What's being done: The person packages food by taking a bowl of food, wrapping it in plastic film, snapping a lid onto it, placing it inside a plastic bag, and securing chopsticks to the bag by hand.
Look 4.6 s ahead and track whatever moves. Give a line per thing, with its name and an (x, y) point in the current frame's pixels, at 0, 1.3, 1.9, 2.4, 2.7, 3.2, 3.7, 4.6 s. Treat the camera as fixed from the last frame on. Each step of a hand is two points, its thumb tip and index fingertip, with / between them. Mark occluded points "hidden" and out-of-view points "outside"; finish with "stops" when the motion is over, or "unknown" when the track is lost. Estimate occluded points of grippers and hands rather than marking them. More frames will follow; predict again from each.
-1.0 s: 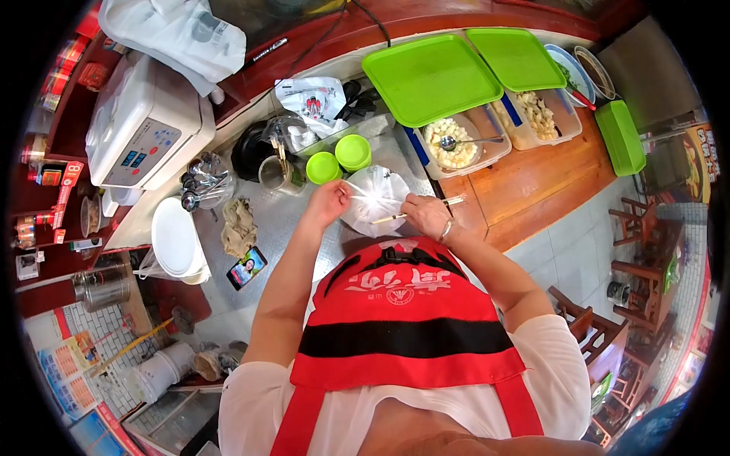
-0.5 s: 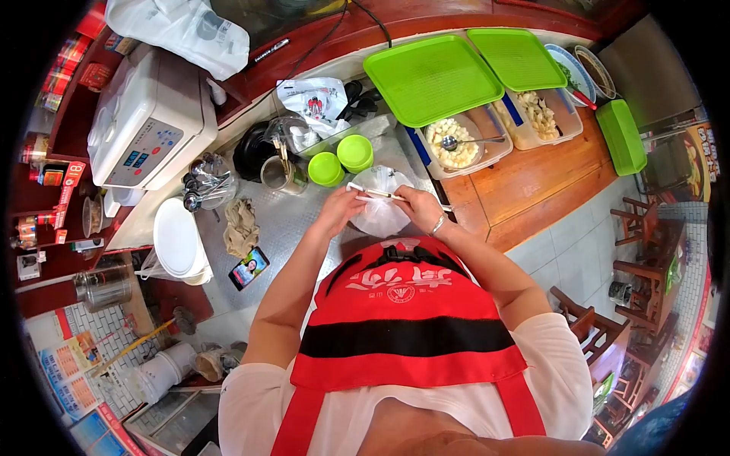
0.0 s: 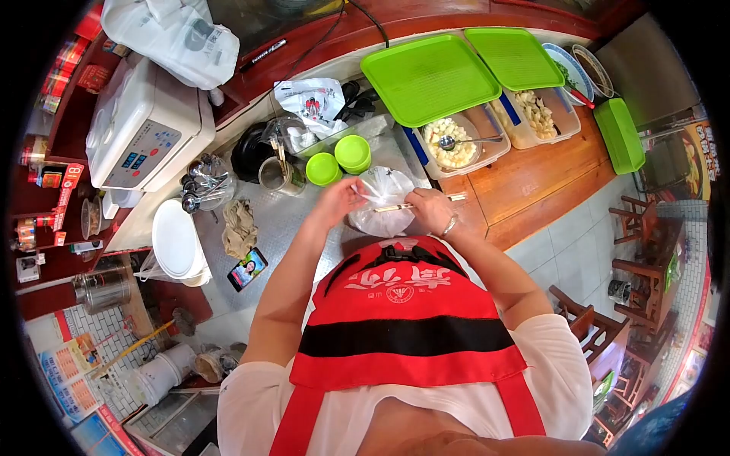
wrapped pair of chopsticks: (419, 204) (414, 185) (378, 203) (380, 206) (386, 205) stops
left hand: (353, 180)/(363, 184) (349, 182)/(361, 180) (373, 184)/(385, 186) (380, 203)/(389, 196) (377, 201)/(387, 194) (382, 202)/(387, 195) (361, 190)/(355, 186) (357, 176)/(359, 181)
right hand: (410, 208)/(410, 203) (409, 179)/(403, 170) (389, 211)/(383, 196) (409, 209)/(413, 203) (405, 188)/(396, 188) (385, 197)/(378, 186) (398, 202)/(401, 196) (412, 207)/(409, 205)

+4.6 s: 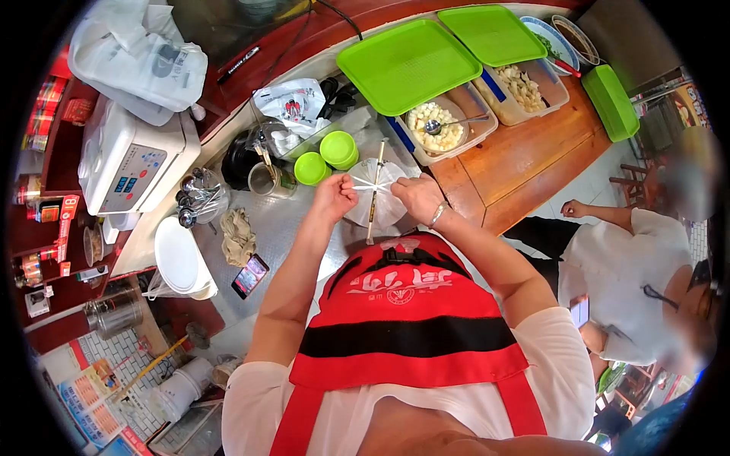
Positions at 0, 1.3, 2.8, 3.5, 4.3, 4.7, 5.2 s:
wrapped pair of chopsticks: (375, 192) (380, 190) (380, 190) (379, 189) (377, 187) (376, 187) (387, 181)
left hand: (343, 172)/(345, 176) (360, 178)/(353, 191) (373, 186)/(377, 177) (362, 160)/(355, 171) (386, 206)/(385, 185) (363, 221)/(367, 203) (339, 199)/(353, 203)
right hand: (401, 196)/(399, 194) (400, 190)/(400, 188) (377, 188)/(379, 185) (394, 203)/(398, 198) (386, 175)/(384, 188) (374, 169)/(375, 176) (385, 170)/(388, 182)

